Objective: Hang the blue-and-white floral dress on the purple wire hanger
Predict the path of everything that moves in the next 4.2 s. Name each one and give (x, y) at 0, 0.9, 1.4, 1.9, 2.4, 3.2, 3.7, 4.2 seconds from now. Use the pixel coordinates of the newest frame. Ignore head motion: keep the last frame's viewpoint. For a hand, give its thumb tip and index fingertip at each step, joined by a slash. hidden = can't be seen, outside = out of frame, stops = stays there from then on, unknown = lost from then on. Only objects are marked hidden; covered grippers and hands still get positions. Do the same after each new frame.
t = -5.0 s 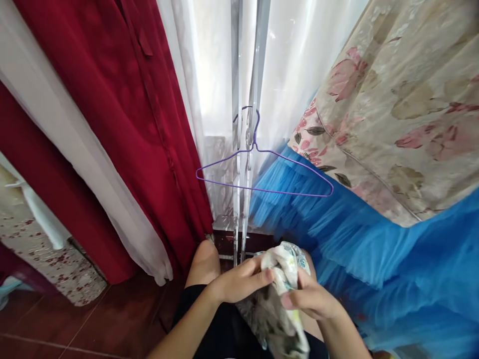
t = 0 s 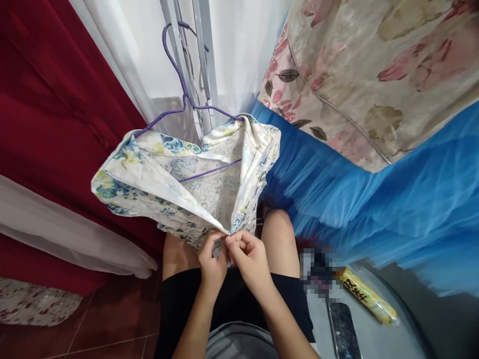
blue-and-white floral dress: (196, 194) (198, 199) (199, 209) (209, 192) (194, 189) (234, 254) (258, 284) (257, 263)
left hand: (227, 240)/(226, 236) (225, 246)/(227, 252) (194, 153)/(203, 153) (197, 154)/(194, 150) (79, 134)/(83, 139) (240, 237)/(246, 236) (255, 265)/(259, 252) (212, 252)/(199, 256)
right hand: (227, 236)/(231, 249) (201, 144)/(201, 152) (204, 164)/(211, 174) (205, 157)/(213, 169) (210, 194)/(216, 201) (247, 234)/(227, 235) (267, 245)/(257, 262) (286, 240)/(289, 236)

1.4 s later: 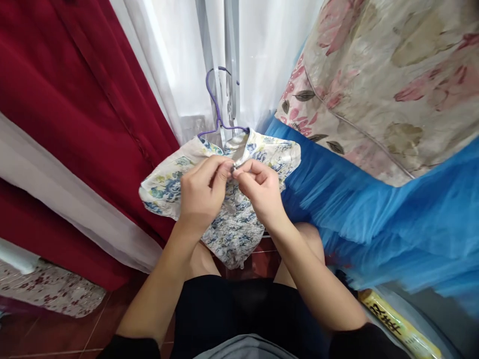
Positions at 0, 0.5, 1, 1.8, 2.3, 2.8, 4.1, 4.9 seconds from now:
blue-and-white floral dress: (228, 209) (236, 196) (219, 193) (255, 255) (277, 288) (277, 266) (236, 197) (236, 209)
purple wire hanger: (223, 133) (223, 133) (223, 133) (223, 133) (223, 133) (223, 133) (223, 133) (138, 126)
left hand: (228, 162)/(233, 162) (229, 163)/(226, 160) (134, 145)/(135, 149) (261, 239)/(266, 239) (273, 270)/(277, 259) (233, 253)/(220, 256) (171, 143)/(176, 139) (151, 118)/(148, 145)
right hand: (233, 171)/(239, 180) (233, 165)/(240, 176) (234, 198)/(240, 205) (267, 237)/(247, 238) (287, 249)/(277, 266) (307, 246)/(309, 243) (258, 139)/(256, 151) (314, 100)/(262, 162)

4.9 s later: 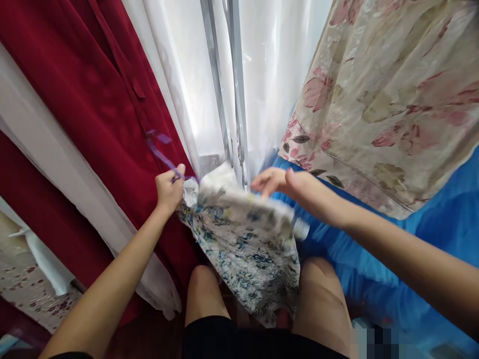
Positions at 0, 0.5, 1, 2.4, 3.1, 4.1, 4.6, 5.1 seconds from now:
blue-and-white floral dress: (247, 239) (190, 302) (248, 233) (252, 229) (246, 225) (242, 222) (274, 240) (282, 293)
purple wire hanger: (178, 176) (205, 237) (253, 166) (248, 178) stops
left hand: (184, 167)/(180, 185) (255, 192)/(250, 201) (203, 240)/(214, 231) (262, 280)/(253, 264) (257, 276)/(259, 283) unknown
right hand: (285, 172)/(262, 203) (259, 244)/(255, 203) (298, 195)/(299, 166) (261, 271)/(269, 291) (256, 188)/(254, 197) (247, 228)/(248, 238) (300, 252)/(301, 254) (273, 292)/(259, 286)

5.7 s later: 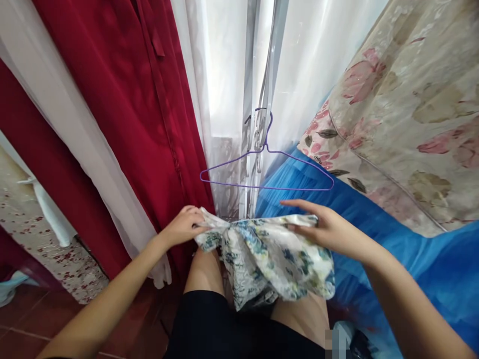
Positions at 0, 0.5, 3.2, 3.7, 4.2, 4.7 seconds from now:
blue-and-white floral dress: (266, 259) (242, 220) hidden hidden (229, 230) (233, 229)
purple wire hanger: (266, 167) (266, 167) hidden hidden (250, 169) (250, 169)
left hand: (212, 230)/(207, 232) (225, 168)/(224, 172) unknown
right hand: (289, 225)/(282, 207) (269, 200)/(271, 207) unknown

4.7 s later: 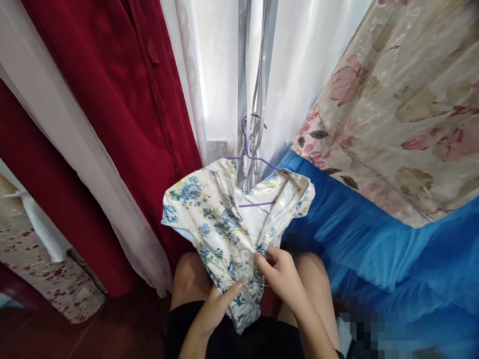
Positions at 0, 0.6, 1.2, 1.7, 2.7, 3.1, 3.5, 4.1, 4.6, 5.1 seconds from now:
blue-and-white floral dress: (234, 231) (246, 219) (243, 218) (243, 220) (249, 220) (233, 210) (255, 227) (272, 269) (288, 261) (261, 227)
left hand: (241, 281)/(242, 265) (258, 266)/(254, 254) (264, 267)/(263, 265) (259, 267)/(261, 272) (246, 188)/(250, 177) (167, 166)/(171, 172) (204, 222)/(204, 228) (279, 260)/(271, 231) (249, 284)/(250, 286) (241, 226)/(243, 229)
right hand: (253, 252)/(266, 269) (267, 259)/(272, 274) (265, 260)/(264, 271) (262, 244)/(264, 262) (256, 170)/(253, 186) (242, 204)/(250, 218) (270, 226)/(269, 240) (271, 267)/(265, 275) (329, 249)/(343, 250) (278, 163)/(276, 177)

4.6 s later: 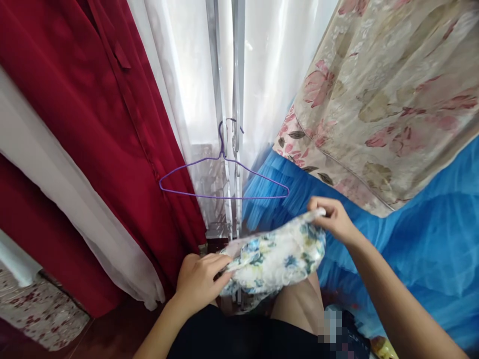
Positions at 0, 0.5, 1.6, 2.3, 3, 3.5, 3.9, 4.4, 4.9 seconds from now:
blue-and-white floral dress: (271, 259) (243, 228) (233, 218) (201, 259) (205, 257) (224, 222) (233, 227) (233, 227) (243, 213)
purple wire hanger: (223, 175) (223, 175) (223, 175) (149, 204) (236, 201) (239, 165) (241, 170) stops
left hand: (234, 285)/(236, 288) (222, 229)/(225, 232) (189, 176)/(185, 174) (146, 161)/(165, 171) (234, 190)/(234, 185) (206, 240)/(204, 236) (222, 266)/(219, 260) (232, 276)/(227, 264) (247, 254)/(243, 244)
right hand: (307, 244)/(319, 244) (258, 164)/(257, 177) (283, 177)/(268, 189) (234, 322)/(225, 282) (276, 227)/(285, 192) (280, 203)/(284, 168) (280, 230)/(279, 230) (249, 237)/(251, 255) (248, 248)/(249, 263)

